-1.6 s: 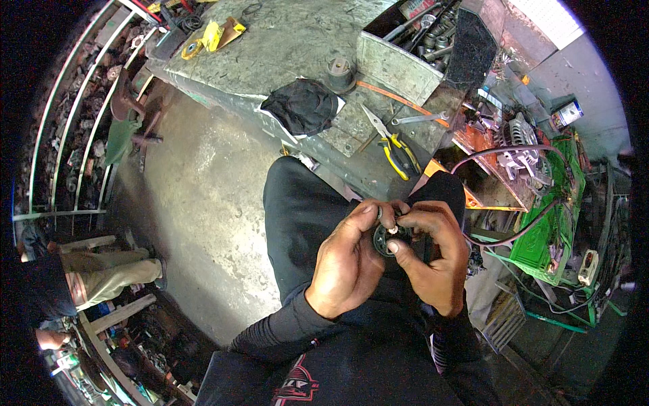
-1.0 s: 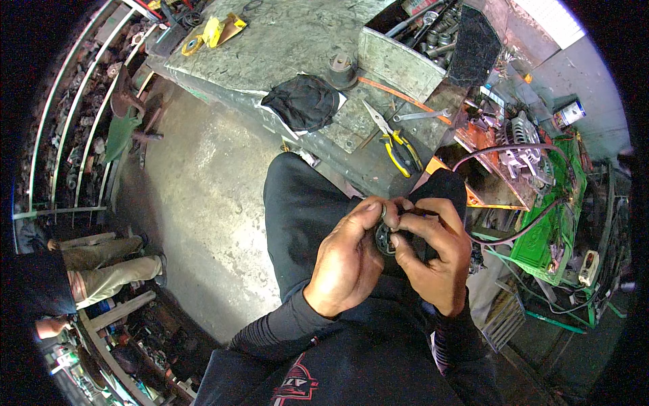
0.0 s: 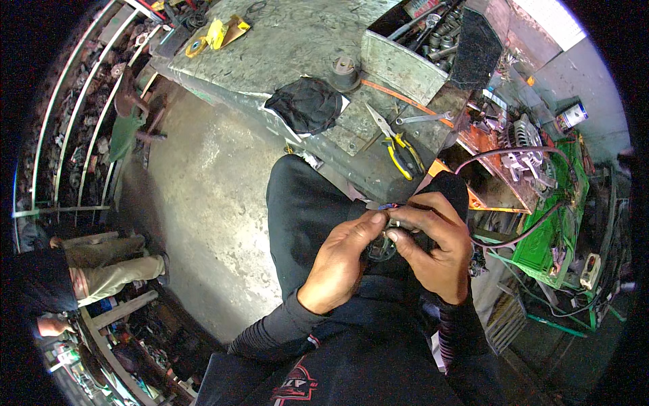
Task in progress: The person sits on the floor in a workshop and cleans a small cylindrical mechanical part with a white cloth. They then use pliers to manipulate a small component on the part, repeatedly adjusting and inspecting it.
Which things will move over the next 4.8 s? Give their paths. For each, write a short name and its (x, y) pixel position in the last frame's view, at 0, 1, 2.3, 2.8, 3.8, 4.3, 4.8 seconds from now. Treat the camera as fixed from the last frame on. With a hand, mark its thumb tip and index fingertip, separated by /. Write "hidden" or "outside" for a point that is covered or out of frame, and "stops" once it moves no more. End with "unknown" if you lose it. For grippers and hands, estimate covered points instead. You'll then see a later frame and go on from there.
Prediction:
black round solenoid cap with copper terminals: (382, 245) (366, 251) (395, 258) (384, 256) (352, 226) (357, 223) (362, 227)
left hand: (379, 218)/(398, 216) (360, 253)/(387, 222) (405, 276)/(379, 240) (393, 275)/(379, 249) (324, 211)/(354, 209) (328, 212)/(363, 211) (330, 216)/(366, 207)
right hand: (393, 236)/(394, 210) (389, 239)/(382, 220) (413, 255)/(394, 236) (396, 253)/(392, 234) (400, 229)/(396, 217) stops

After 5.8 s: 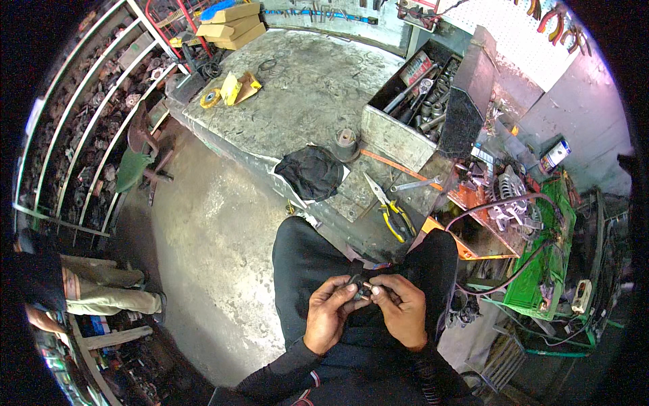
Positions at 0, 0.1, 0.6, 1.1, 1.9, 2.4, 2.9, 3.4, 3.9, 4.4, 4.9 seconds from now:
black round solenoid cap with copper terminals: (360, 287) (359, 285) (361, 282) (368, 283) (368, 285) (372, 283) (371, 285) (373, 287) (374, 286) (376, 288) (370, 289)
left hand: (349, 287)/(356, 279) (350, 285)/(355, 277) (358, 289)/(358, 277) (367, 296)/(361, 278) (367, 293)/(364, 278) (369, 291)/(369, 278) (367, 290)/(367, 278) (371, 295)/(369, 280) (372, 291)/(373, 282) stops
right hand: (373, 290)/(373, 282) (373, 289)/(374, 280) (375, 290)/(379, 278) (381, 288)/(382, 279) (380, 290)/(384, 285) (382, 292)/(390, 280) (381, 296)/(390, 281) (389, 283)/(387, 289) (383, 289)/(390, 289) (384, 292)/(392, 286) (378, 291)/(385, 290)

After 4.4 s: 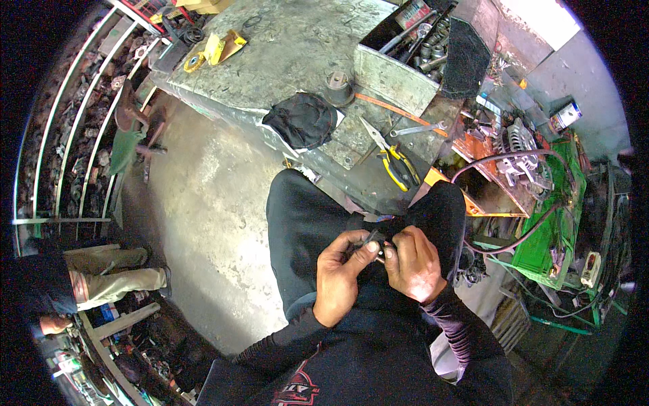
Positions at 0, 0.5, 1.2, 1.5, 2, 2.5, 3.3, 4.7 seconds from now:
black round solenoid cap with copper terminals: (376, 243) (370, 244) (343, 244) (327, 234) (323, 225) (320, 228) (326, 232) (339, 230)
yellow-handled long-nose pliers: (389, 152) (389, 152) (386, 150) (405, 203) (387, 250) (377, 262) (400, 251) (398, 258)
left hand: (375, 246)/(374, 237) (371, 242)/(369, 238) (344, 218)/(344, 230) (320, 210)/(323, 222) (316, 198)/(313, 213) (321, 211)/(310, 224) (315, 202)/(320, 216) (331, 205)/(323, 224)
right hand: (386, 247)/(395, 240) (379, 246)/(387, 245) (387, 167)/(397, 157) (403, 221)/(414, 211) (402, 275)/(409, 253) (388, 288)/(394, 265) (418, 281)/(422, 251) (411, 289)/(417, 259)

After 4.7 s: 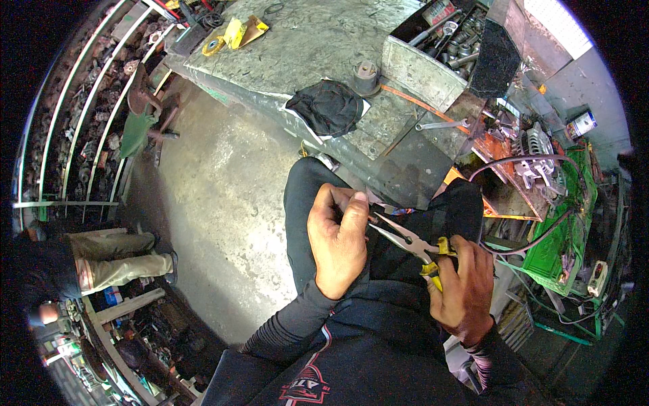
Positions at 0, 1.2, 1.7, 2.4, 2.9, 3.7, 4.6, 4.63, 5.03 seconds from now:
black round solenoid cap with copper terminals: (367, 219) (373, 225) (379, 259) (380, 263) (390, 251) (385, 247) (392, 243) (392, 243) (394, 233)
yellow-handled long-nose pliers: (425, 251) (437, 254) (452, 253) (450, 261) (440, 261) (451, 252) (433, 263) (432, 263) (431, 258)
left hand: (360, 192)/(351, 211) (368, 192)/(376, 207) (396, 224)/(395, 245) (398, 231)/(392, 253) (390, 215)/(401, 241) (389, 208)/(395, 230) (391, 211)/(403, 226) (389, 209)/(402, 223) (388, 200)/(402, 214)
right hand: (432, 284)/(440, 253) (439, 282)/(447, 261) (474, 254)/(472, 243) (469, 276)/(471, 261) (447, 278)/(457, 265) (460, 264)/(465, 242) (436, 277)/(445, 265) (432, 278)/(440, 265) (428, 272)/(439, 259)

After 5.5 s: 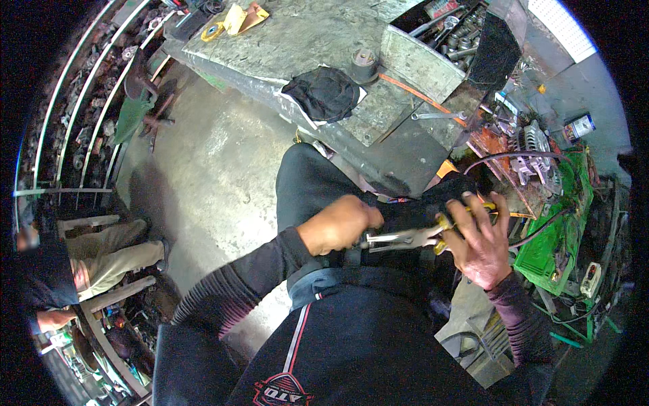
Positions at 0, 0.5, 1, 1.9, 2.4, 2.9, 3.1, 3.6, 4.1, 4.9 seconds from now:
black round solenoid cap with copper terminals: (364, 239) (371, 197) (370, 208) (369, 199) (373, 198) (375, 195) (375, 198) (350, 198) (358, 183) (386, 193)
yellow-handled long-nose pliers: (428, 236) (405, 274) (407, 274) (407, 267) (414, 257) (411, 263) (409, 264) (384, 248) (403, 229) (412, 235)
left hand: (376, 219)/(367, 235) (369, 175)/(363, 185) (371, 185)/(364, 192) (366, 174)/(354, 188) (369, 175)/(361, 186) (371, 173)/(361, 183) (371, 177)/(361, 186) (347, 166)/(339, 181) (348, 149)/(364, 162) (376, 169)/(370, 185)
right hand: (449, 239)/(449, 226) (413, 310)/(399, 306) (409, 308)/(407, 308) (419, 301)/(400, 298) (406, 287)/(408, 279) (422, 298)/(402, 297) (421, 299)/(401, 298) (383, 277)/(395, 267) (402, 263)/(418, 242) (400, 259)/(419, 243)

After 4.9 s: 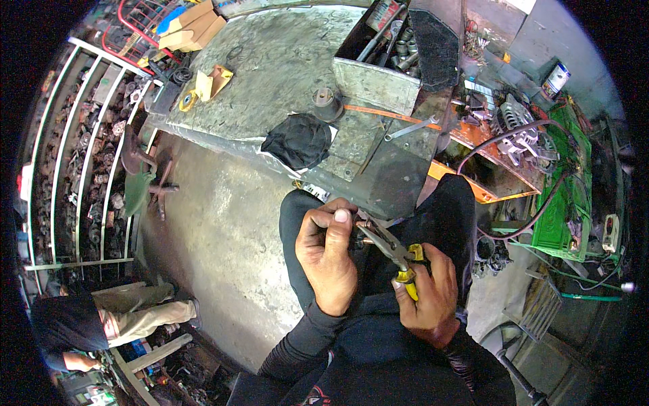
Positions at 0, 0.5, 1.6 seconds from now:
left hand: (343, 213)/(343, 227) (342, 207)/(346, 228) (340, 201)/(357, 213)
right hand: (396, 282)/(412, 262) (414, 281)/(422, 262) (405, 281)/(416, 258)

